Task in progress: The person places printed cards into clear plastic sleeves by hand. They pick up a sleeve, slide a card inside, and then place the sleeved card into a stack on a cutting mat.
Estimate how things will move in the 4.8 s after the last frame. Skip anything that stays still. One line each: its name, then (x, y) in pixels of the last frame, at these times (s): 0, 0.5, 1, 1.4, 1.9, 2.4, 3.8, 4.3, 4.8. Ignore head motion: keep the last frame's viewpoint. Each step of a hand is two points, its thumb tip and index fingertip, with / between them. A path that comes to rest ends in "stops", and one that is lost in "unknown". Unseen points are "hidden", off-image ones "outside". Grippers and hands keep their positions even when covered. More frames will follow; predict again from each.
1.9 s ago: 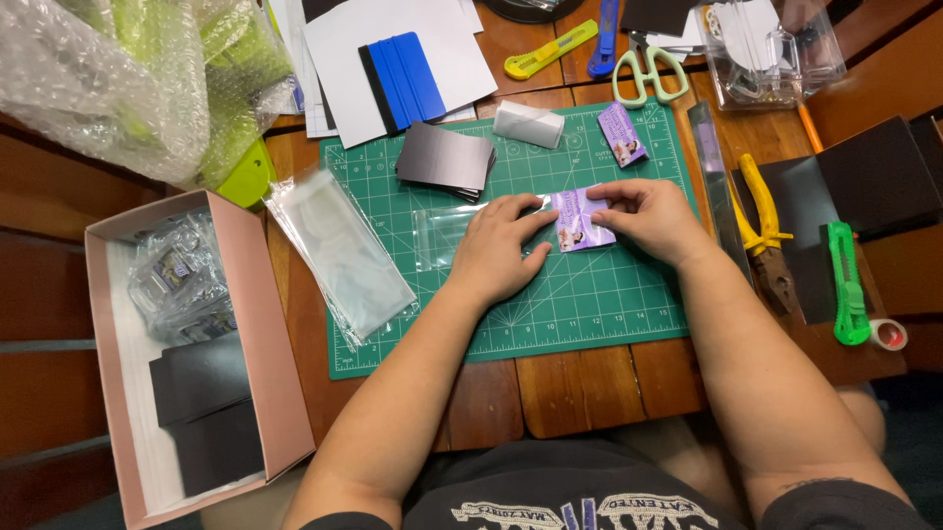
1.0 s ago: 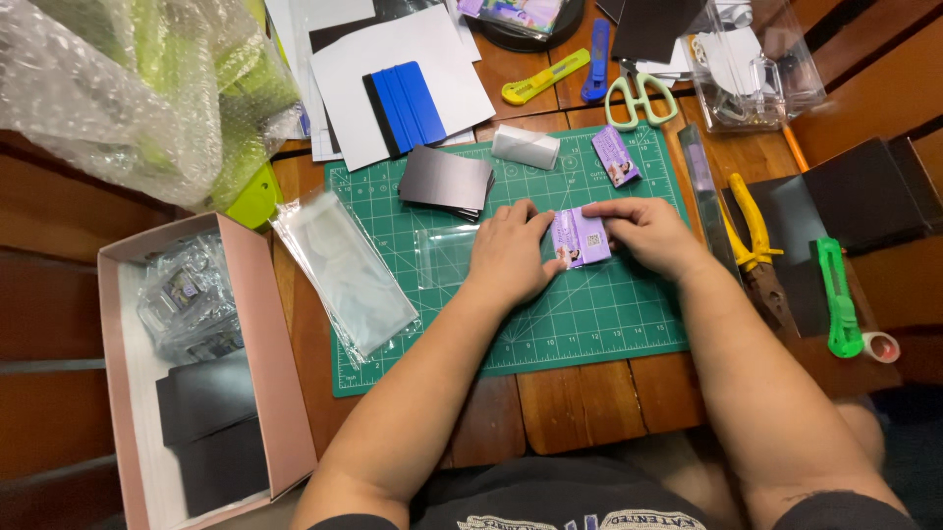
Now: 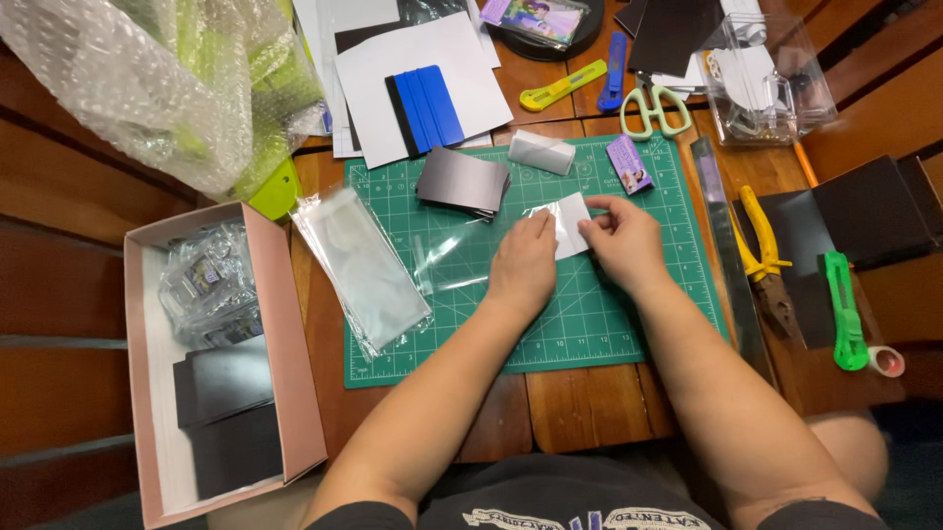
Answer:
left hand: (549, 245)/(546, 220) (566, 254)/(552, 213) (566, 254)/(551, 212) (566, 253)/(551, 212) (567, 255)/(553, 214) (569, 255)/(554, 210) (537, 243)/(533, 228) stops
right hand: (583, 223)/(588, 203) (577, 223)/(581, 220) (549, 150)/(548, 132) (559, 140)/(559, 133) (602, 209)/(595, 203) (586, 222)/(575, 200) (558, 235)/(554, 228) stops

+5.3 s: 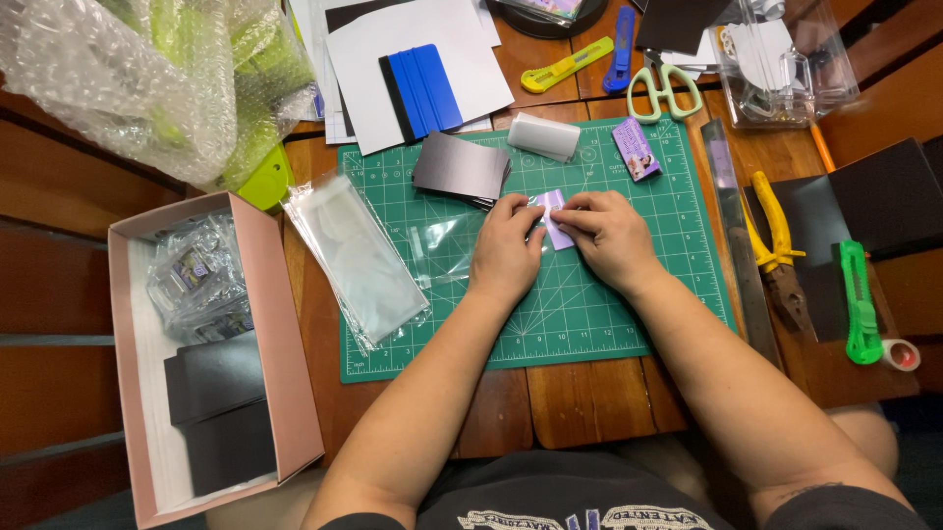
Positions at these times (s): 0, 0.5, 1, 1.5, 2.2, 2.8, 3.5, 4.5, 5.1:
left hand: (543, 230)/(542, 210) (547, 233)/(546, 212) (554, 243)/(541, 206) (555, 244)/(541, 205) (559, 240)/(568, 211) (563, 242)/(562, 175) (554, 247)/(538, 209) (566, 236)/(543, 193) (536, 217)/(540, 205)
right hand: (562, 224)/(557, 219) (562, 225)/(557, 220) (558, 208)/(559, 195) (552, 195)/(572, 194) (575, 245)/(574, 238) (567, 224)/(560, 203) (575, 258)/(562, 234) (588, 250)/(577, 248) (550, 222)/(555, 205)

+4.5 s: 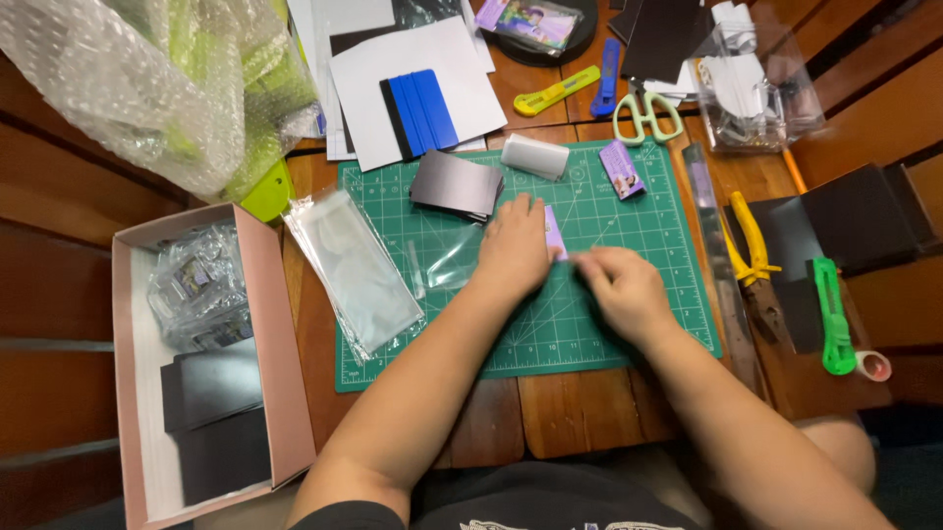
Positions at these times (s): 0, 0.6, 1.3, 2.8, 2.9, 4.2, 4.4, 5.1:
purple printed header label: (554, 233) (541, 232) (513, 199) (532, 197) (525, 198) (437, 262) (434, 266) (428, 277)
clear plastic sleeve: (469, 255) (464, 271) (518, 263) (553, 247) (546, 242) (518, 258) (507, 261) (462, 259)
left hand: (556, 248)/(534, 207) (527, 230)/(532, 219) (531, 197)/(530, 205) (524, 218)/(513, 212) (522, 209)/(511, 197) (437, 262)/(418, 243) (476, 246)/(465, 216) (533, 243)/(531, 234)
right hand: (578, 261)/(567, 260) (541, 235)/(546, 219) (513, 226)/(529, 193) (539, 182)/(549, 186) (533, 185)/(543, 187) (566, 236)/(566, 212) (552, 239)/(550, 211) (459, 210)/(458, 178)

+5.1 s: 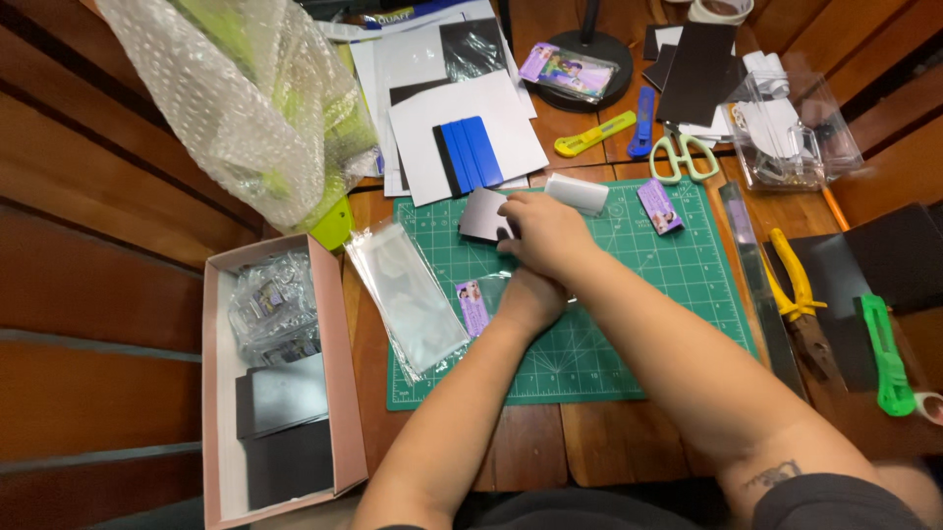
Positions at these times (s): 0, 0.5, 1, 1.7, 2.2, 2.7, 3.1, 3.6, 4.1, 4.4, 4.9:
purple printed header label: (473, 308) (472, 307) (472, 307) (497, 332) (516, 352) (520, 349) (520, 353) (547, 348) (555, 347) stops
clear plastic sleeve: (505, 291) (499, 292) (508, 289) (542, 313) (549, 309) (554, 304) (555, 301) (566, 292) stops
holographic printed photo card: hidden hidden (543, 181) (657, 220) (626, 226) (614, 224) (608, 228) (577, 264) (581, 265) (576, 268) (577, 275)
left hand: (574, 277)/(571, 269) (574, 276)/(571, 271) (584, 273)/(584, 269) (587, 264)/(588, 259) (590, 263)/(587, 253) (592, 259)/(585, 255) (590, 269)/(585, 254) (593, 249)/(582, 231) (587, 279)/(580, 267) (583, 277)/(575, 271) (584, 270)/(579, 269)
right hand: (505, 245)/(505, 216) (505, 240)/(508, 231) (565, 172)/(564, 165) (664, 226)/(673, 217) (629, 239)/(641, 199) (625, 235)/(646, 179) (633, 228)/(641, 189) (603, 228)/(597, 210) (592, 238)/(597, 213) (591, 236)/(593, 223) (590, 247)/(594, 228)

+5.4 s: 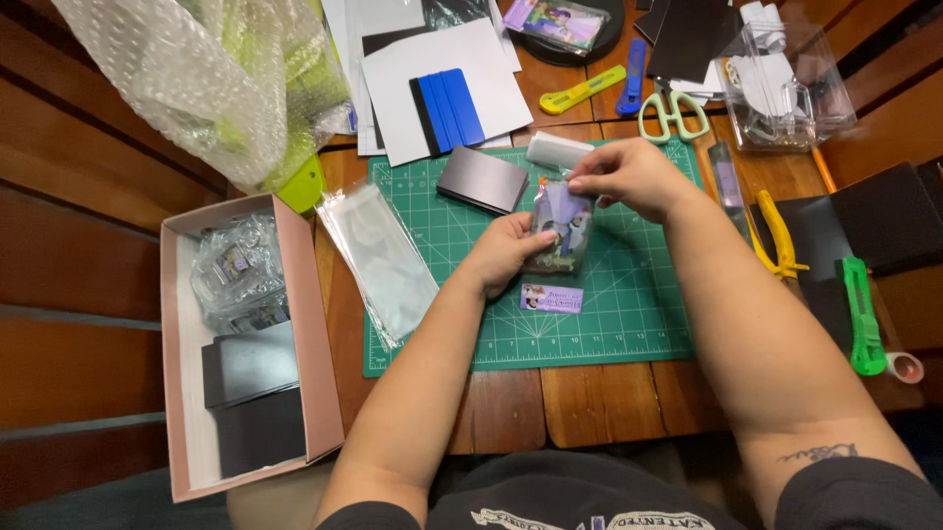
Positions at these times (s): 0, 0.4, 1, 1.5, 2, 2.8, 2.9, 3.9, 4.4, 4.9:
purple printed header label: (551, 299) (550, 301) (550, 300) (550, 301) (560, 289) (557, 289) (558, 289) (563, 274) (571, 262) (568, 222)
clear plastic sleeve: (557, 244) (557, 247) (558, 248) (557, 248) (569, 232) (569, 231) (569, 231) (563, 206) (569, 191) (583, 169)
holographic printed photo card: (560, 228) (558, 234) (560, 241) (558, 242) (569, 231) (569, 232) (569, 232) (562, 216) (569, 205) (579, 186)
left hand: (561, 234)/(562, 226) (562, 236)/(562, 229) (559, 235)/(560, 229) (563, 235)/(563, 228) (556, 228)/(562, 218) (558, 229)/(557, 221) (557, 229)/(556, 221) (543, 217)/(545, 208) (565, 259)/(551, 217) (550, 238)/(549, 217)
right hand: (570, 190)/(574, 173) (569, 194)/(568, 182) (569, 208)/(566, 193) (569, 208)/(566, 193) (586, 194)/(578, 178) (593, 202)/(587, 186) (596, 202)/(589, 186) (589, 196)/(581, 142) (588, 165)/(586, 152) (609, 148)/(611, 134)

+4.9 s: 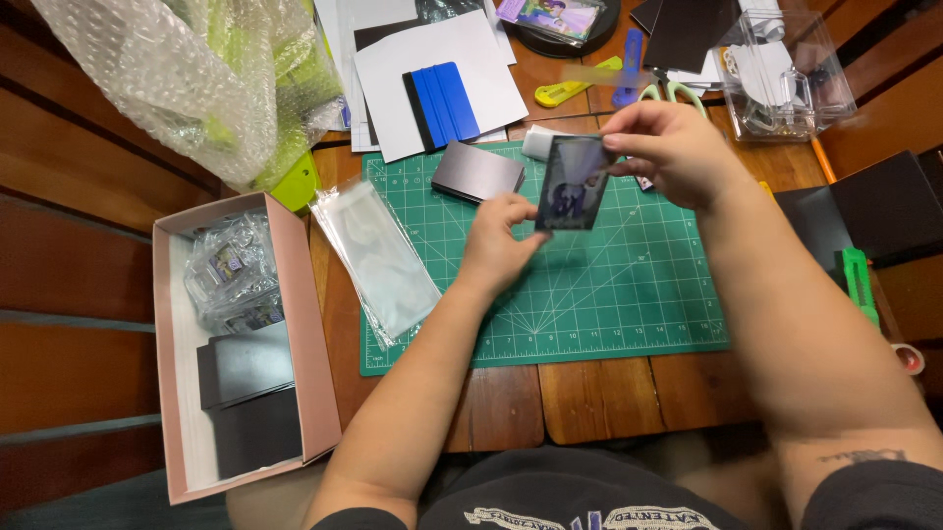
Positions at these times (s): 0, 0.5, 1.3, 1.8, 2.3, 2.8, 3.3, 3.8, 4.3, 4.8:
purple printed header label: (563, 219) (560, 180) (555, 186) stops
clear plastic sleeve: (578, 165) (578, 252) (572, 249) (577, 253) (575, 254) (576, 255) (574, 253) (573, 255) (576, 256) (573, 246)
holographic printed photo card: (573, 183) (572, 238) (578, 239) (581, 240) (580, 241) (580, 242) (578, 240) (578, 242) (579, 242) (569, 237)
small stack of white translucent strips: (538, 143) (538, 143) (538, 143) (538, 143) (538, 143) (538, 143) (538, 143) (538, 143) (538, 143) (571, 142)
left hand: (546, 236)/(544, 214) (528, 197)/(551, 174) (569, 239)/(573, 223) (578, 265)/(570, 216) (576, 287)/(572, 208) (574, 289)/(572, 208) (574, 289)/(570, 208) (575, 288)/(571, 208) (574, 290)/(570, 206) (563, 143)/(570, 143)
right hand: (603, 144)/(605, 129) (616, 272)/(608, 270) (605, 304)/(595, 290) (587, 330)/(587, 323) (585, 319)/(590, 318) (591, 320)/(591, 318) (613, 339)/(611, 331) (581, 321)/(583, 318) (625, 361)/(625, 358) (647, 195)/(649, 196)

